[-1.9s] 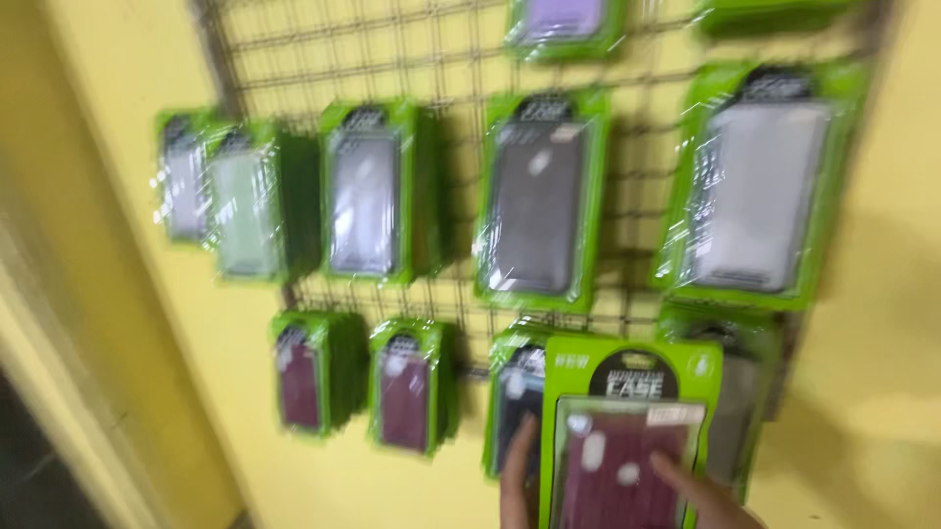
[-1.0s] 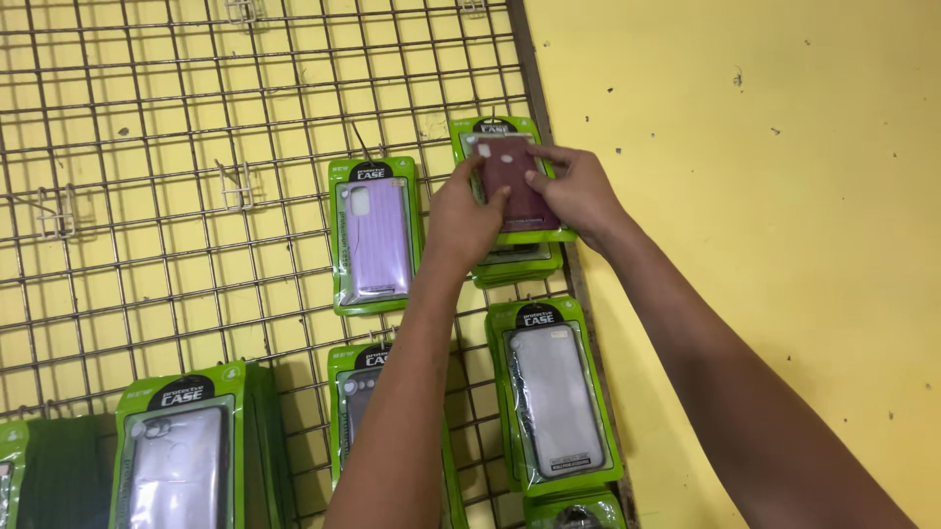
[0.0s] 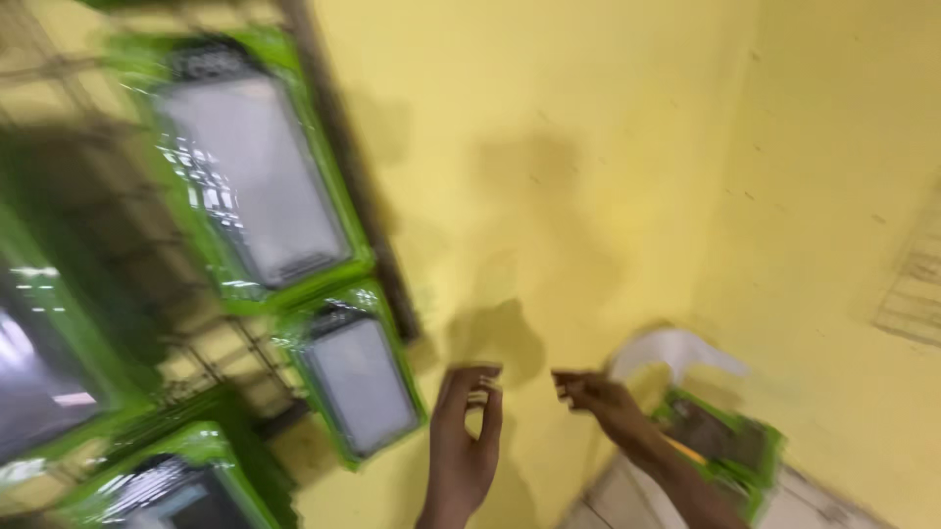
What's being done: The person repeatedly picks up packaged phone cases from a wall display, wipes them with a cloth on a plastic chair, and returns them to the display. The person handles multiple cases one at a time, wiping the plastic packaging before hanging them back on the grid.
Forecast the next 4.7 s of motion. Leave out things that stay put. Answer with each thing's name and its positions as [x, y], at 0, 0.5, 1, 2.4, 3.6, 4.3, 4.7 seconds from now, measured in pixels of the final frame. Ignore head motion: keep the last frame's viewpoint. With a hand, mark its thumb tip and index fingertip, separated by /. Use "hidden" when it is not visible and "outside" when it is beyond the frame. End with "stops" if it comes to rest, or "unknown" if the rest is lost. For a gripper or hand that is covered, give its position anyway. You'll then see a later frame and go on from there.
maroon phone case in green packaging: hidden hidden hidden [649, 388] [693, 345] [728, 344] [743, 331]
grey-brown wiping cloth: hidden [643, 419] [643, 419] [741, 361] [721, 295] stops
left hand: [494, 396]/[495, 376] outside [638, 449]/[632, 444] [685, 391]/[659, 387] [711, 360]/[683, 361] [709, 343]/[709, 341] [715, 332]/[717, 321]
right hand: [570, 389]/[557, 377] outside/[754, 517] [738, 427]/[731, 425] [767, 360]/[755, 365] [738, 314]/[724, 302] [704, 286]/[701, 285] [716, 296]/[694, 270]

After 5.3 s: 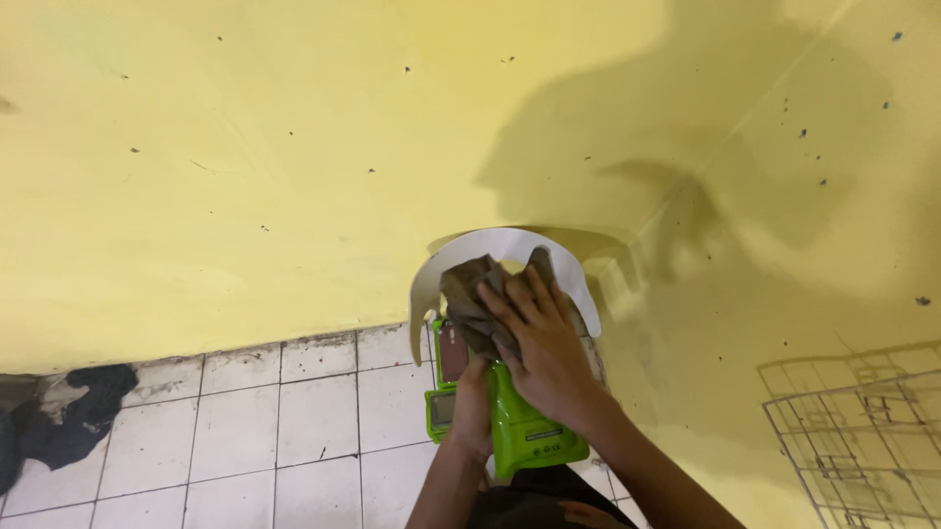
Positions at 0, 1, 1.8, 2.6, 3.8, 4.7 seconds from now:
maroon phone case in green packaging: [523, 394] [490, 341] [476, 349] [424, 364] [379, 440] outside
grey-brown wiping cloth: [493, 304] [518, 327] [446, 311] [520, 378] [509, 374] [509, 374]
left hand: [496, 346]/[535, 330] [474, 317]/[500, 289] [429, 329]/[451, 291] [407, 364]/[410, 344] [347, 454]/[353, 430] outside
right hand: [500, 337]/[487, 287] [488, 394]/[501, 327] [449, 354]/[438, 303] [522, 404]/[516, 378] [408, 389]/[404, 396] outside

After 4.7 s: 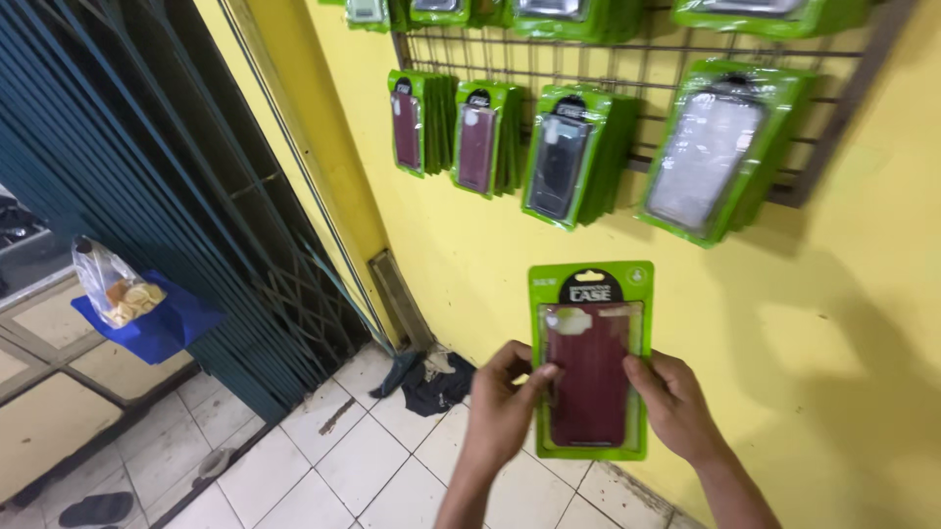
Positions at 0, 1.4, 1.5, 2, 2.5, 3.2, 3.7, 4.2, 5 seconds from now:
maroon phone case in green packaging: [591, 363] outside outside outside hidden hidden hidden hidden hidden
left hand: [554, 369]/[549, 372] outside outside outside outside outside outside outside outside
right hand: [629, 360]/[627, 385] outside outside outside outside outside outside outside outside

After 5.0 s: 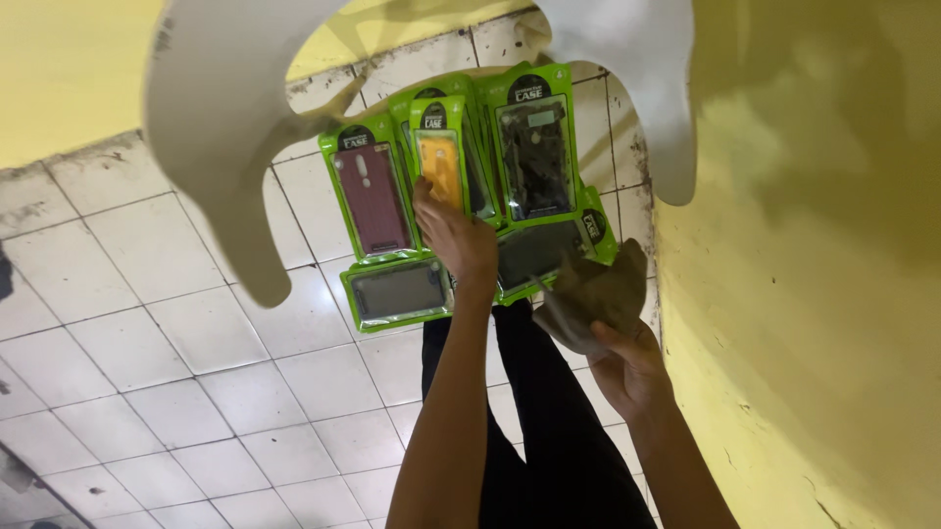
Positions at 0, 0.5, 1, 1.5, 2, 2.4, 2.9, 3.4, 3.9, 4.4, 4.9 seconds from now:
orange phone case in green packaging: [440, 166] [532, 420] outside outside hidden outside hidden outside [274, 493] [439, 416] [414, 427]
grey-brown wiping cloth: [595, 298] [652, 436] hidden hidden hidden outside hidden hidden [601, 332] [535, 247] [495, 257]
left hand: [461, 221]/[424, 180] [471, 472]/[528, 422] outside unknown
right hand: [603, 321]/[597, 293] outside/[718, 437] unknown

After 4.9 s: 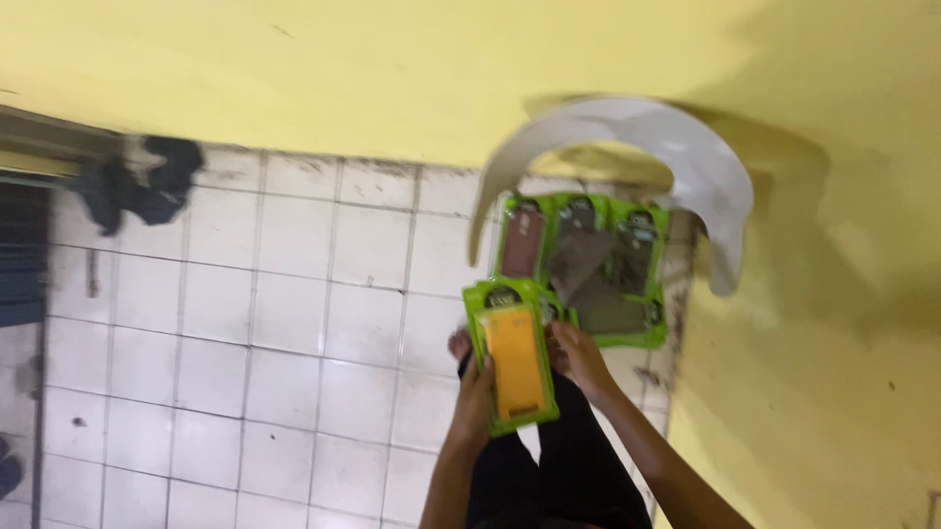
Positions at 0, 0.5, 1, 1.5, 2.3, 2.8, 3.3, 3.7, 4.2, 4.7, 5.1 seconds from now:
orange phone case in green packaging: [513, 357] [305, 444] outside outside hidden hidden hidden hidden hidden hidden hidden
left hand: [487, 359]/[491, 343] [244, 429]/[259, 410] outside outside unknown
right hand: [557, 326]/[544, 333] [344, 368]/[392, 383] outside outside unknown

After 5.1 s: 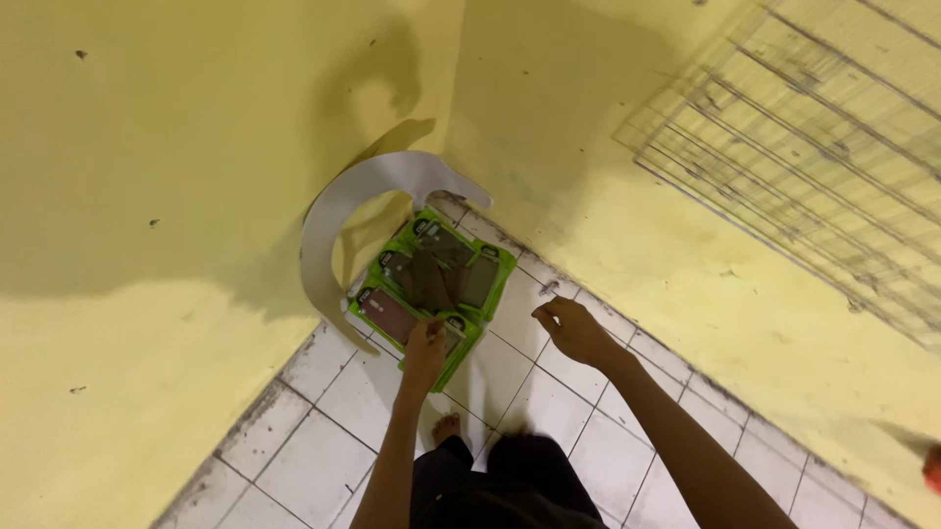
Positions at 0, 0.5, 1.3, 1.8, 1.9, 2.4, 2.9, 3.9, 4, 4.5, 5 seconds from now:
dark grey phone case in green packaging: [400, 272] [400, 272] [400, 272] [400, 272] [427, 263] [421, 274] [442, 269] [451, 254] [424, 250] [435, 247] [441, 239]
grey-brown wiping cloth: [432, 278] [432, 278] [447, 248] [499, 224] [509, 222] [503, 231] [516, 214] [446, 164] [448, 207] [489, 194] [426, 147]
left hand: [440, 331]/[438, 323] [460, 285]/[449, 283] [455, 265]/[441, 270] [457, 234]/[449, 230] [449, 238]/[431, 234] [453, 241]/[427, 238] [471, 248]/[440, 243] [435, 236]/[438, 205] [417, 234]/[421, 202] [436, 236]/[432, 224] [430, 215]/[425, 192]
right hand: [540, 317]/[539, 318] [486, 258]/[480, 244] [475, 259]/[471, 260] [508, 225]/[503, 226] [510, 232]/[507, 231] [513, 236]/[510, 235] [523, 218]/[520, 218] [448, 219]/[422, 171] [459, 250]/[431, 203] [493, 211]/[473, 222] [435, 198]/[410, 161]

